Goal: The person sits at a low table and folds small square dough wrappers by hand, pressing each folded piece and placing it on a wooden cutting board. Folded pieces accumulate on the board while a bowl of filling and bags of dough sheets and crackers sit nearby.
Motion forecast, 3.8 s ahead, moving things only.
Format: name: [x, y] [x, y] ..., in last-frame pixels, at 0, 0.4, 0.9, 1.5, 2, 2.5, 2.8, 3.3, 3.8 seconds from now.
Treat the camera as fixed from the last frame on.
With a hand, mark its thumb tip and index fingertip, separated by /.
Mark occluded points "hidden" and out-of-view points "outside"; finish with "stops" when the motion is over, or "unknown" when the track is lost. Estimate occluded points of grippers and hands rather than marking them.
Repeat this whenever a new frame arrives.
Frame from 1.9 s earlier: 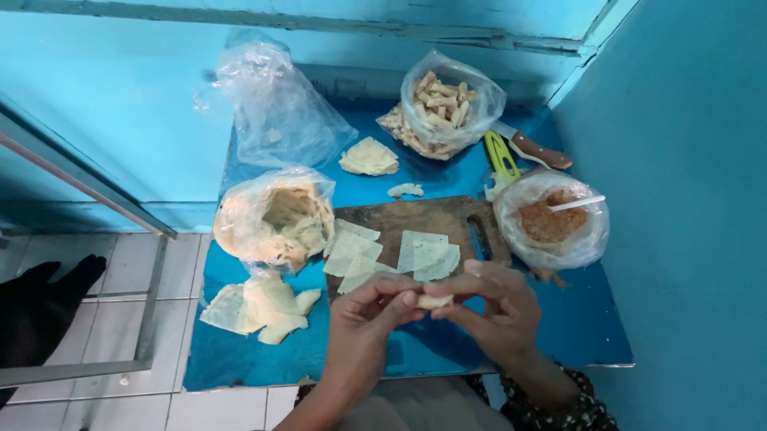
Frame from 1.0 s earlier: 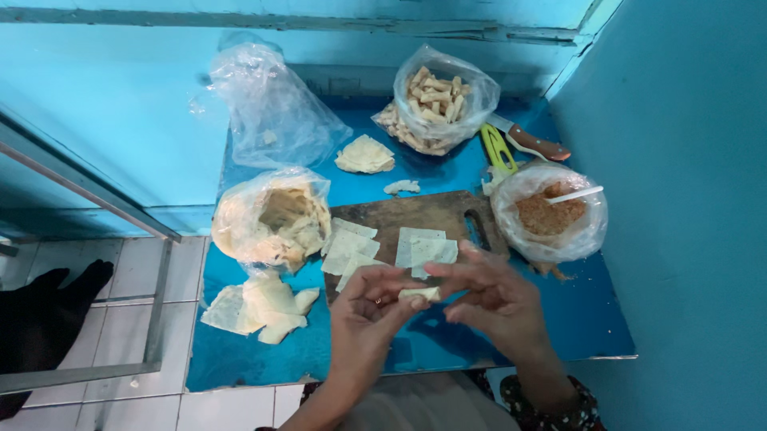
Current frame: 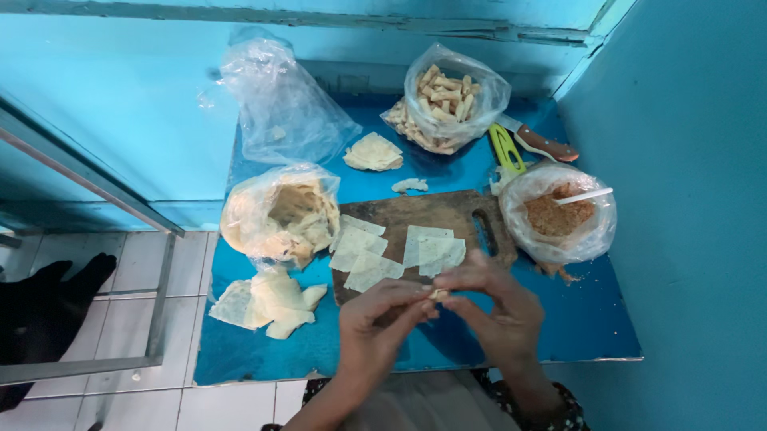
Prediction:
small rolled dough wrapper: [439, 293] [429, 302] [421, 284] hidden hidden hidden hidden hidden hidden
left hand: [424, 308]/[428, 291] [422, 317]/[424, 295] [405, 296]/[404, 276] [403, 279]/[399, 242] [411, 279]/[405, 264] [420, 300]/[429, 276] [408, 299]/[416, 280] [412, 274]/[402, 270] [411, 275]/[399, 270]
right hand: [447, 301]/[456, 272] [442, 302]/[466, 262] [438, 287]/[463, 227] [482, 181]/[493, 175] [557, 186]/[558, 138] [534, 236]/[526, 195] [542, 223]/[542, 180] [426, 273]/[426, 233] [475, 263]/[463, 245]

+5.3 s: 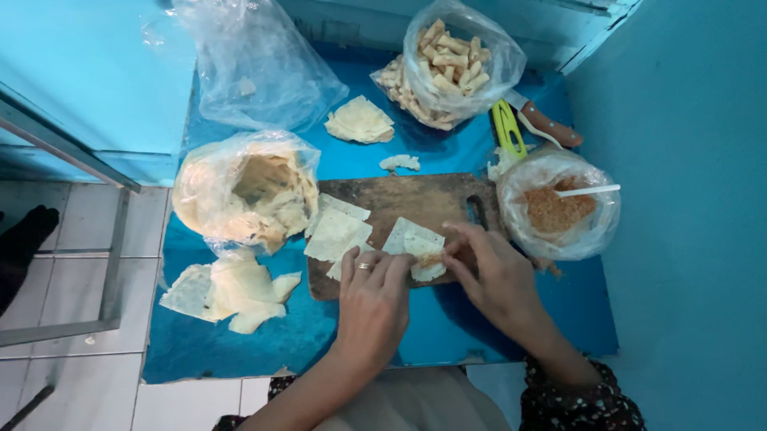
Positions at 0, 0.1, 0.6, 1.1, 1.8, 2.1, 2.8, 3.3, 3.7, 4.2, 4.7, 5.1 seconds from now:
thin dough wrapper with rounded edge: [428, 260] [428, 260] [432, 262] [422, 255] [420, 248] [414, 242] [416, 236] [413, 232] [411, 230] [428, 209] [444, 189] [457, 173]
left hand: [402, 280]/[410, 261] [403, 279]/[414, 258] [415, 278]/[418, 257] [411, 276]/[407, 268] [414, 273]/[405, 262] [410, 256]/[404, 242] [405, 251]/[400, 242] [404, 243]/[399, 234] [398, 239]/[394, 235] [392, 237]/[389, 210] [381, 240]/[392, 208] [385, 246]/[388, 231]
right hand: [448, 263]/[449, 226] [447, 263]/[449, 223] [445, 262]/[452, 221] [437, 268]/[451, 228] [432, 257]/[430, 223] [426, 255]/[422, 229] [425, 238]/[422, 216] [427, 246]/[420, 231] [424, 236]/[424, 208] [406, 207]/[401, 188] [418, 239]/[404, 213] [460, 176]/[455, 140]

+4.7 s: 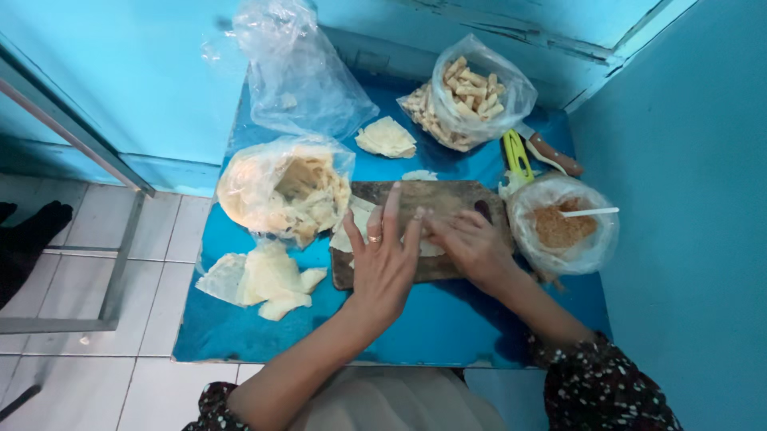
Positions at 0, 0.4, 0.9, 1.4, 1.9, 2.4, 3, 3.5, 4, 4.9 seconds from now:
thin dough wrapper with rounded edge: [461, 202] [472, 189] [458, 269] hidden hidden hidden hidden hidden hidden hidden
thin square-cornered dough wrapper: [428, 245] [428, 245] [428, 245] [428, 245] [441, 246] [443, 251] [426, 249] [424, 247] [435, 252] [435, 251]
left hand: [403, 243]/[416, 213] [406, 248]/[411, 234] [445, 271]/[450, 256] [418, 246]/[415, 212] [417, 271]/[421, 254] [425, 248]/[417, 238] [413, 257]/[407, 238] [404, 255]/[397, 240] [416, 253]/[416, 243] [413, 255]/[419, 244]
right hand: [435, 245]/[426, 219] [477, 189]/[473, 158] [467, 252]/[456, 210] [489, 185]/[498, 138] [584, 216]/[594, 174] [537, 238]/[534, 197] [431, 254]/[439, 198] [443, 272]/[431, 250] [457, 262]/[473, 209] [458, 268]/[478, 216]

